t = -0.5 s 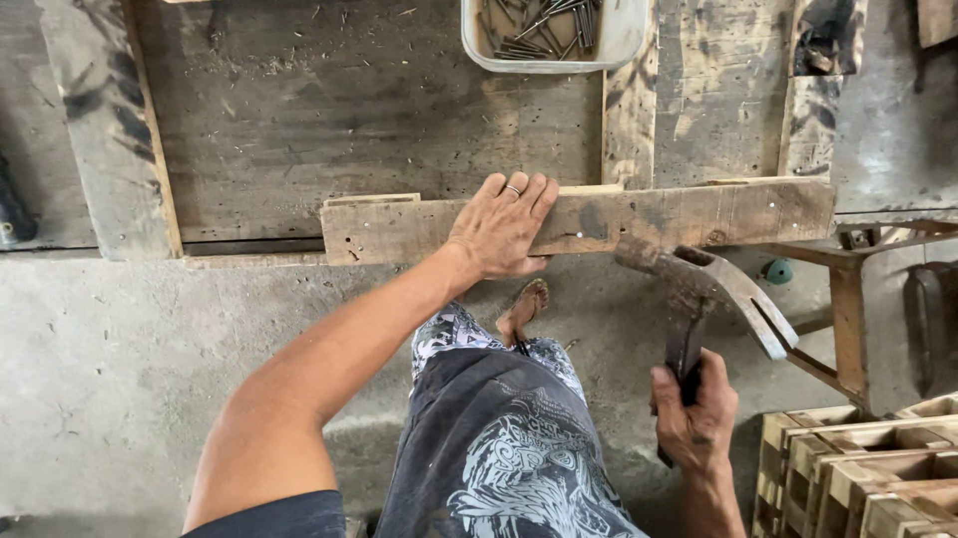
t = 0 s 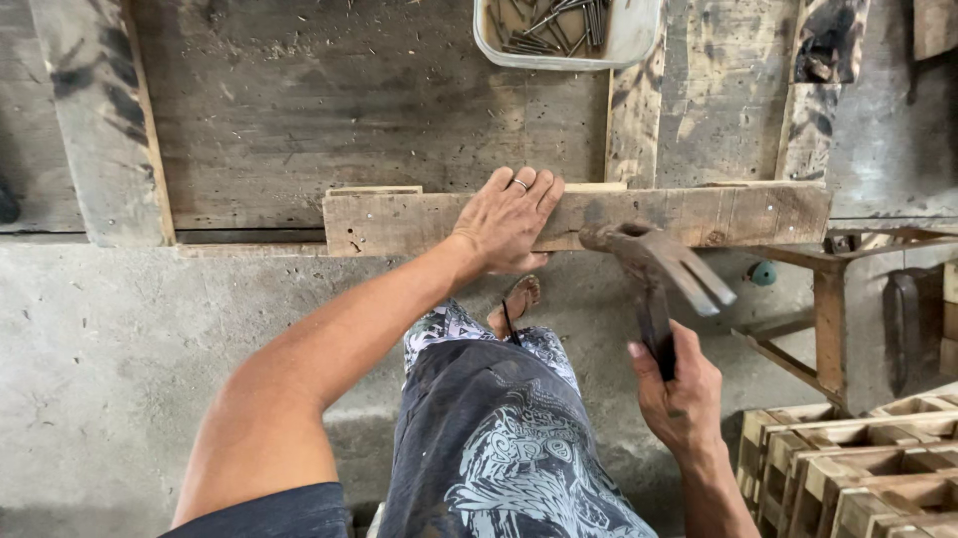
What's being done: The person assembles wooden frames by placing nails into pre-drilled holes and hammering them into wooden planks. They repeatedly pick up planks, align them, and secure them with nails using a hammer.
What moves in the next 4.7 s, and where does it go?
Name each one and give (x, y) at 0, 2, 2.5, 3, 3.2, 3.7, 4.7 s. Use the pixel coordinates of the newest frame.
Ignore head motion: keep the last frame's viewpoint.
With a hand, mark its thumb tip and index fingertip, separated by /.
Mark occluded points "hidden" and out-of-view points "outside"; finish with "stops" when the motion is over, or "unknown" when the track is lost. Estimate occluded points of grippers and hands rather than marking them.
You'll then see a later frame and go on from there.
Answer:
claw hammer with black handle: (650, 296) (639, 285) (637, 286) (630, 283) (652, 281) (658, 293) (628, 291)
left hand: (538, 262)/(552, 177) (542, 257)/(559, 178) (542, 257)/(557, 176) (540, 256)/(553, 175) (542, 258)/(556, 179) (544, 257)/(559, 170) (541, 225)/(570, 161)
right hand: (636, 345)/(659, 322) (637, 336)/(659, 316) (637, 339)/(666, 328) (638, 337)/(653, 332) (640, 339)/(662, 330) (642, 345)/(663, 338) (613, 333)/(639, 328)

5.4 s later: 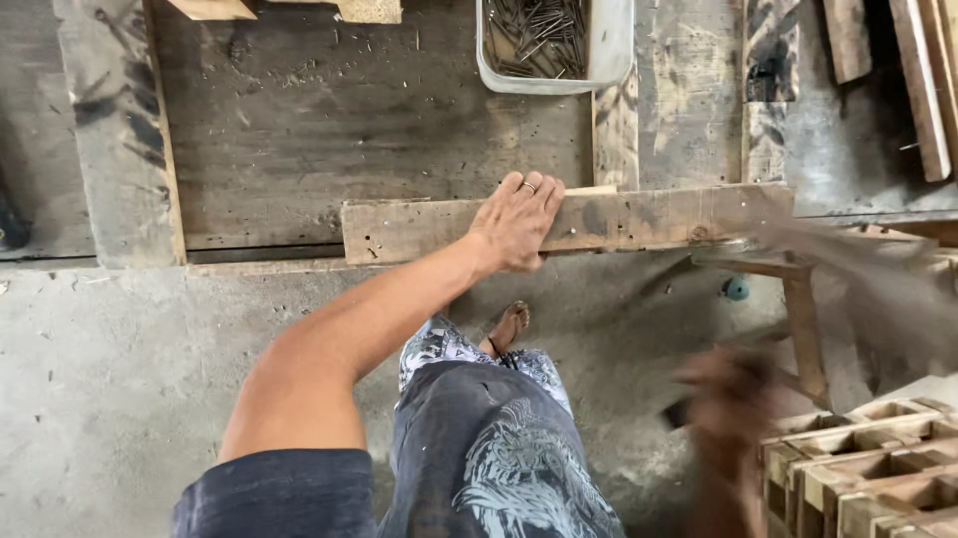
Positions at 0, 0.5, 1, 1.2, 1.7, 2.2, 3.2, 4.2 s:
claw hammer with black handle: (786, 314) (674, 291) (641, 302) (673, 350) (640, 403) (678, 365) (649, 160) (748, 364)
small dark metal nail punch: hidden hidden hidden hidden hidden (534, 202) (559, 182) (503, 187)
left hand: (533, 254)/(554, 184) (534, 256)/(552, 185) (538, 256)/(554, 180) (552, 215)/(532, 149) (506, 403)/(510, 398) (542, 215)/(536, 204) (556, 189)/(550, 185) (534, 195)/(528, 171)
right hand: (715, 369)/(737, 353) (661, 335)/(674, 323) (614, 339)/(629, 344) (637, 378)/(643, 389) (611, 428)/(610, 438) (667, 397)/(663, 410) (666, 190)/(672, 190) (723, 399)/(718, 397)

